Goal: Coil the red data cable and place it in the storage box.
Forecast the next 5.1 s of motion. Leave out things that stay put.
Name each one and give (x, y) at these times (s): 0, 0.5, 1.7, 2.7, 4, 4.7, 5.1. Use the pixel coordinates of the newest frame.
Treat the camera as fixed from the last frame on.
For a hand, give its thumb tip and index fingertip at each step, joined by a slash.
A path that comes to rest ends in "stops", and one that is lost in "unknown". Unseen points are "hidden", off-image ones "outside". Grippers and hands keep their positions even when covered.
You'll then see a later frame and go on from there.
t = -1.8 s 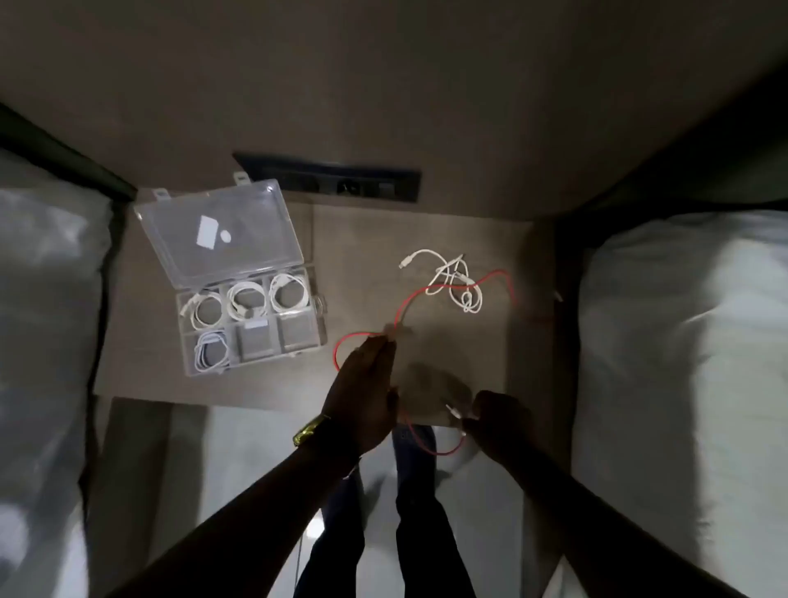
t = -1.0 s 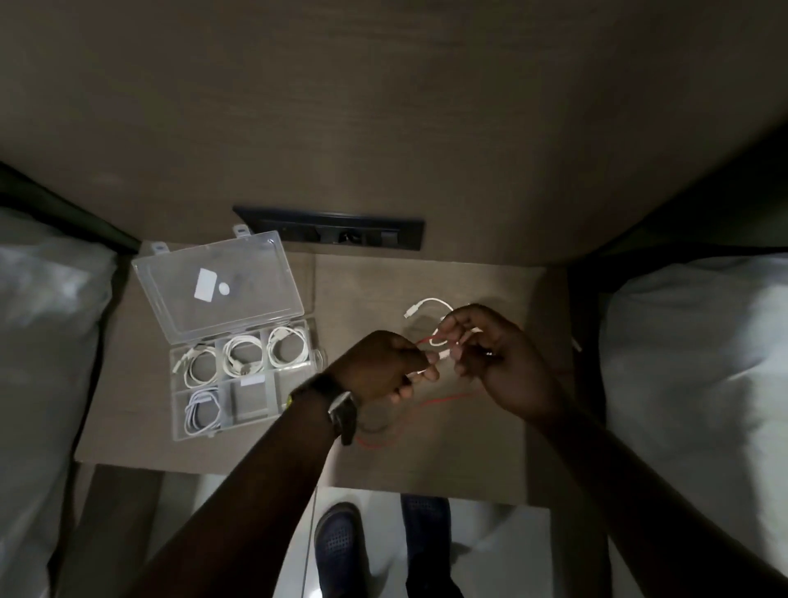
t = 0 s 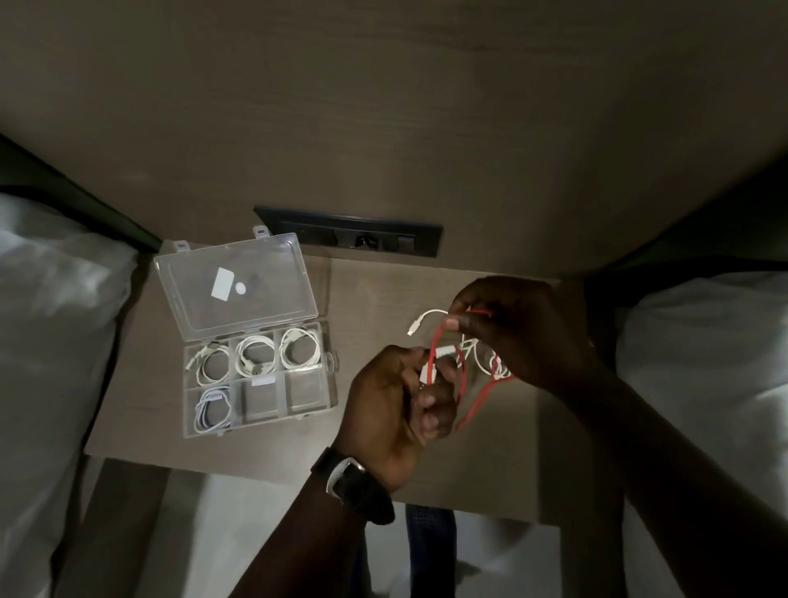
red data cable: (461, 370) (437, 369) (338, 381) (334, 389) (296, 389) (289, 396) (287, 399)
left hand: (432, 357)/(456, 375) (419, 352)/(437, 372) (318, 294)/(338, 302) (291, 362)/(334, 372) (265, 399)/(273, 398) (266, 409)/(272, 378) (285, 423)/(273, 387)
right hand: (449, 314)/(454, 310) (431, 378)/(436, 376) (398, 481)/(391, 467) (364, 439)/(361, 404) (309, 390)/(306, 375) (301, 401)/(304, 391) (306, 408)/(311, 401)

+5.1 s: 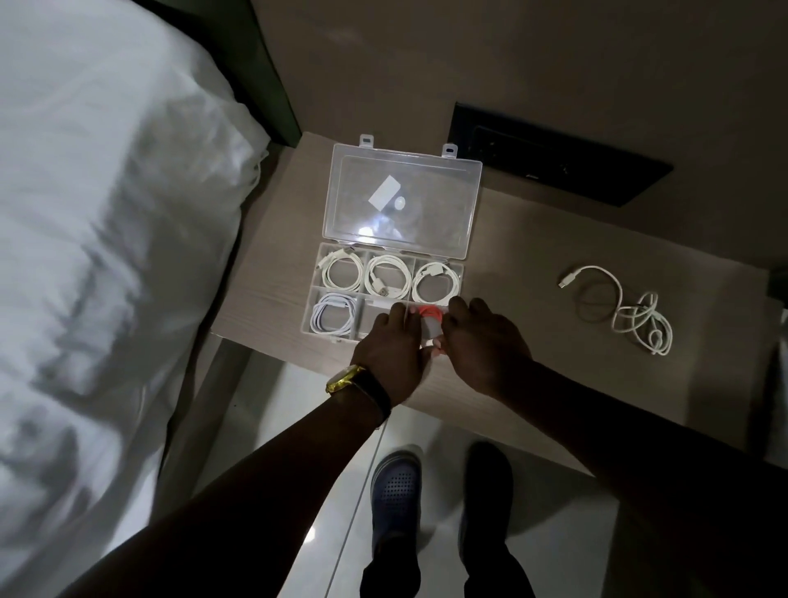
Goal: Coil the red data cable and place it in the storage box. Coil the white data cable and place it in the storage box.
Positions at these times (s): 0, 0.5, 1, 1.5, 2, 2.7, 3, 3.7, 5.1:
red data cable: (430, 324) (434, 322) (429, 316) (437, 331) (453, 328) stops
white data cable: (632, 313) (632, 313) (632, 313) (632, 313) (591, 272) (626, 331) (645, 382) (632, 358) (644, 324)
left hand: (430, 347)/(416, 308) (432, 345)/(420, 314) (431, 345)/(419, 307) (417, 349)/(421, 311) (536, 363)/(556, 339) (645, 320)/(668, 356) (623, 287)/(650, 271) (669, 329)/(679, 374) (626, 328)/(625, 332)
right hand: (454, 337)/(455, 331) (435, 334)/(445, 325) (437, 327)/(433, 313) (450, 335)/(439, 314) (614, 282)/(595, 269) (658, 329)/(653, 334) (659, 392)/(651, 400) (683, 328)/(681, 340) outside

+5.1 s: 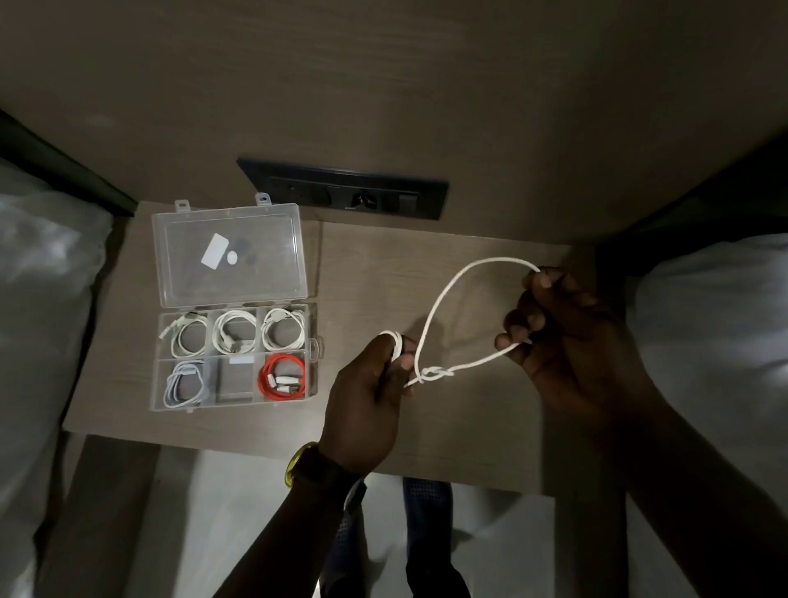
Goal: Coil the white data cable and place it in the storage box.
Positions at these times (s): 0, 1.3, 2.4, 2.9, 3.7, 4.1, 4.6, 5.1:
white data cable: (441, 339) (417, 374) (358, 364) (405, 407) (355, 428) (234, 391) stops
left hand: (408, 353)/(416, 354) (334, 289)/(342, 283) (349, 323)/(367, 321) (360, 359)/(388, 410) (312, 407)/(354, 418) (201, 386)/(214, 386) (200, 387)/(201, 379) (208, 401)/(210, 389)
right hand: (540, 279)/(532, 284) (432, 404)/(447, 431) (416, 465)/(405, 434) (423, 410)/(427, 417) (374, 425)/(373, 410) (249, 389)/(241, 371) (240, 375)/(230, 373) (238, 403)/(236, 396)

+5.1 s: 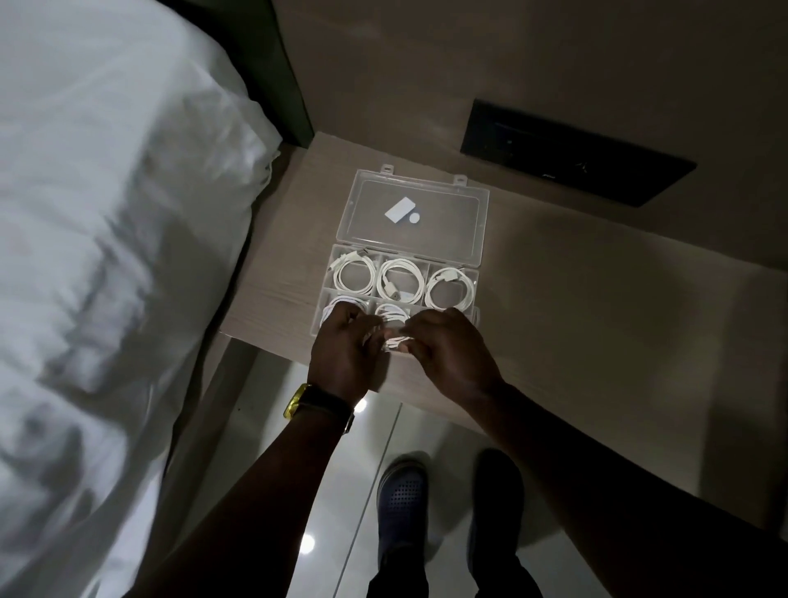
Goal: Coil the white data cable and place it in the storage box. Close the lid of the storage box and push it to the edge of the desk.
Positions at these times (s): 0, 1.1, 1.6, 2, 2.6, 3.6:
red data cable: (441, 333) (441, 333) (441, 333) (452, 328) (452, 329) (549, 266)
white data cable: (393, 327) (394, 327) (396, 336) (405, 328) (404, 331) (504, 251)
clear plastic storage box: (399, 292) (399, 292) (401, 300) (404, 306) (405, 307) (513, 232)
left hand: (380, 335)/(379, 324) (368, 323)/(372, 314) (324, 261)/(346, 240) (363, 351)/(353, 287) (378, 359)/(354, 296) (456, 258)/(476, 189)
right hand: (409, 343)/(403, 337) (434, 320)/(425, 320) (511, 204)/(483, 217) (452, 384)/(456, 311) (452, 358)/(456, 313) (542, 284)/(560, 235)

